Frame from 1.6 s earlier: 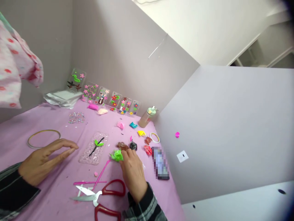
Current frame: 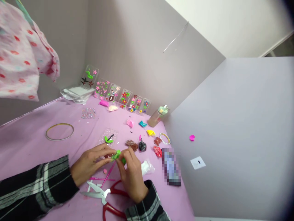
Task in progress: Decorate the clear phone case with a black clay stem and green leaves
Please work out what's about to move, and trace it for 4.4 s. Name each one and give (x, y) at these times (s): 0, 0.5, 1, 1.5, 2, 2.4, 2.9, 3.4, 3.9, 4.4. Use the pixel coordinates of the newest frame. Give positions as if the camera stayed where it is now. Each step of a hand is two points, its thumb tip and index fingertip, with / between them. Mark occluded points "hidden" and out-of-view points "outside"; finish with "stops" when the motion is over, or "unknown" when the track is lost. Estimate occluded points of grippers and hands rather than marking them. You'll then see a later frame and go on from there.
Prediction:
bag of green clay: (118, 156) (117, 160) (119, 161) (118, 160) (114, 162) (115, 161) (115, 157) (113, 161) (113, 162) (113, 165)
left hand: (111, 157)/(116, 156) (112, 158)/(113, 162) (111, 157)/(116, 159) (110, 161)/(113, 161) (110, 164)/(108, 167) (111, 155)/(108, 159) (115, 156)/(111, 158) (113, 154)/(110, 150) (115, 161)/(113, 156) (113, 163)/(114, 157)
right hand: (121, 157)/(117, 163) (118, 157)/(121, 162) (120, 155)/(123, 158) (121, 156)/(122, 162) (118, 159)/(118, 165) (119, 156)/(121, 163) (119, 162)/(111, 165) (116, 157)/(119, 154) (116, 158)/(113, 159) (116, 160)/(112, 164)

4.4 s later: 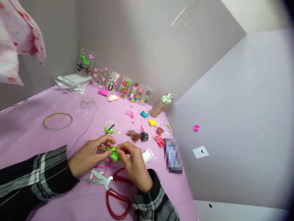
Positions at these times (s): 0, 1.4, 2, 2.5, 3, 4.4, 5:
bag of green clay: (114, 154) (113, 150) (111, 149) (111, 148) (113, 145) stops
left hand: (114, 152)/(115, 146) (111, 143)/(114, 144) (111, 143)/(111, 145) (113, 144)/(108, 148) (110, 134)/(110, 132) (111, 143)/(111, 142) (113, 147)/(107, 152)
right hand: (117, 150)/(113, 153) (114, 145)/(116, 146) (111, 149)/(111, 149) (112, 148)/(115, 146) (115, 146)/(118, 145) (116, 145)/(118, 147) (114, 146)/(118, 147)

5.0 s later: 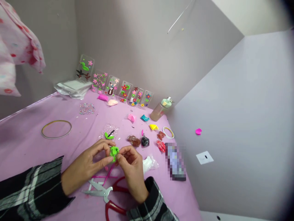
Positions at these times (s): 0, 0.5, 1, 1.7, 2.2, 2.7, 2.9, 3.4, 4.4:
bag of green clay: (114, 153) (109, 156) (109, 160) (106, 163) (106, 160) (106, 165) (107, 164) stops
left hand: (113, 155)/(107, 161) (112, 155)/(109, 160) (115, 154)/(116, 155) (112, 152)/(112, 155) (112, 154)/(110, 151) (113, 159)/(112, 158) (114, 159)/(111, 156) (112, 159)/(112, 157) (118, 160)/(114, 156)
right hand: (114, 154)/(118, 155) (116, 155)/(112, 146) (123, 153)/(119, 151) (118, 158)/(112, 159) (114, 158)/(114, 154) (118, 159)/(115, 161) (119, 157)/(117, 156) (118, 156)/(114, 157) (118, 155)/(118, 156)

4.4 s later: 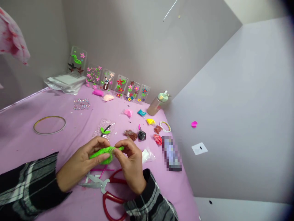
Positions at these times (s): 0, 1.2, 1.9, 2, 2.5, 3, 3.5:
bag of green clay: (103, 155) (100, 152) (103, 157) (102, 154) (108, 150) (108, 159) (105, 156)
left hand: (113, 153)/(110, 150) (109, 141)/(109, 141) (110, 144)/(110, 147) (109, 142)/(109, 143) (109, 152)/(106, 148) (110, 148)/(109, 152) (107, 149)/(106, 149)
right hand: (113, 148)/(113, 149) (116, 143)/(118, 148) (110, 150)/(111, 146) (110, 149)/(114, 141) (111, 150)/(111, 155) (110, 151)/(111, 158) (104, 158)/(109, 155)

